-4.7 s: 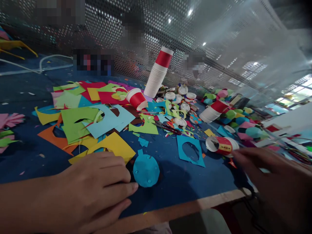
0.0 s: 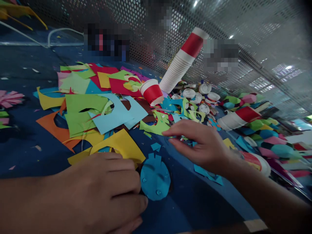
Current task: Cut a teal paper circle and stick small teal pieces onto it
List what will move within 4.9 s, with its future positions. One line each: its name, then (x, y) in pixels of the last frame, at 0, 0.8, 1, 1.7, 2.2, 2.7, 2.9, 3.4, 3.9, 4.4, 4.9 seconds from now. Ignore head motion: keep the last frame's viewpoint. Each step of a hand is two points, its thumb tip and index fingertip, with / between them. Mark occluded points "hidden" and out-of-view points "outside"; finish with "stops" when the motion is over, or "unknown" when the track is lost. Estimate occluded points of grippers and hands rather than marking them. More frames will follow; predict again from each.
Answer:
small teal paper piece: (157, 147) (157, 147) (156, 148) (160, 151) (188, 159) (178, 178) (173, 175) (170, 177) stops
right hand: (172, 139)/(164, 138) (156, 148)/(156, 149) (157, 149)/(154, 146) (160, 148)/(159, 149) (185, 156)/(184, 151) (180, 172)/(182, 176) (178, 171)/(178, 177) (175, 173)/(176, 180) (175, 175)/(173, 171) (181, 173)/(171, 171) (175, 204)/(167, 183)

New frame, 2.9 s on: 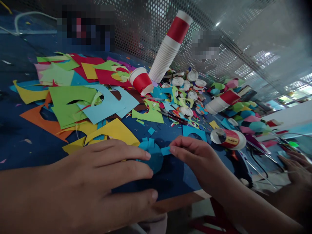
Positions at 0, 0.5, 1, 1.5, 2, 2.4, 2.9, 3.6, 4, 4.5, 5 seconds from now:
small teal paper piece: (165, 151) (163, 154) (163, 154) (162, 154) (162, 155) (162, 153) (162, 154) (162, 154) (163, 159) stops
left hand: outside/(152, 198) outside/(152, 199) outside/(153, 198) outside/(153, 196) (133, 233)/(154, 194) (125, 233)/(153, 195) (124, 226)/(153, 196) outside/(152, 195) (123, 233)/(153, 198) (130, 233)/(150, 196) (132, 202)/(148, 184)
right hand: (170, 148)/(170, 154) (167, 151)/(169, 157) (167, 152)/(165, 150) (172, 150)/(164, 149) (168, 175)/(160, 160) (169, 173)/(161, 159) (171, 167)/(161, 157) (172, 168)/(163, 159) (185, 154)/(176, 146) (154, 133)/(151, 133) (154, 134)/(150, 132)

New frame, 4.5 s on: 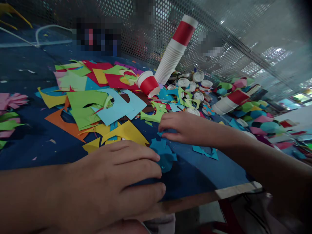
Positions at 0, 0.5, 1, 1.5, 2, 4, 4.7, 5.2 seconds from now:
small teal paper piece: (160, 134) (160, 133) (162, 134) (168, 134) (178, 155) (168, 168) (167, 168) (163, 171)
left hand: (148, 225)/(164, 193) (149, 196)/(163, 181) (131, 139)/(149, 144) (171, 132)/(165, 125) (182, 163)/(182, 141) (154, 208)/(162, 172) (155, 211)/(157, 173) (156, 202)/(148, 187)
right hand: (162, 134)/(159, 134) (162, 135)/(158, 133) (165, 133)/(165, 136) (172, 134)/(175, 136) (184, 161)/(192, 162) unknown

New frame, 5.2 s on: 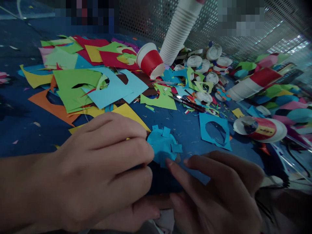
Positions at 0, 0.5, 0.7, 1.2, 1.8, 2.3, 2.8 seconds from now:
small teal paper piece: (156, 129) (156, 129) (156, 129) (156, 129) (157, 125) (164, 119) (175, 157)
left hand: (154, 197)/(144, 179) (154, 189)/(145, 176) (154, 182)/(144, 175) (146, 117)/(152, 119) (152, 129)/(159, 123) (160, 119)/(159, 121) (178, 110)/(184, 118)
right hand: (177, 182)/(170, 165) (174, 175)/(167, 161) (172, 174)/(166, 161) (212, 184)/(218, 155) (156, 156)/(200, 106) (182, 168)/(256, 112) (227, 173)/(256, 137)

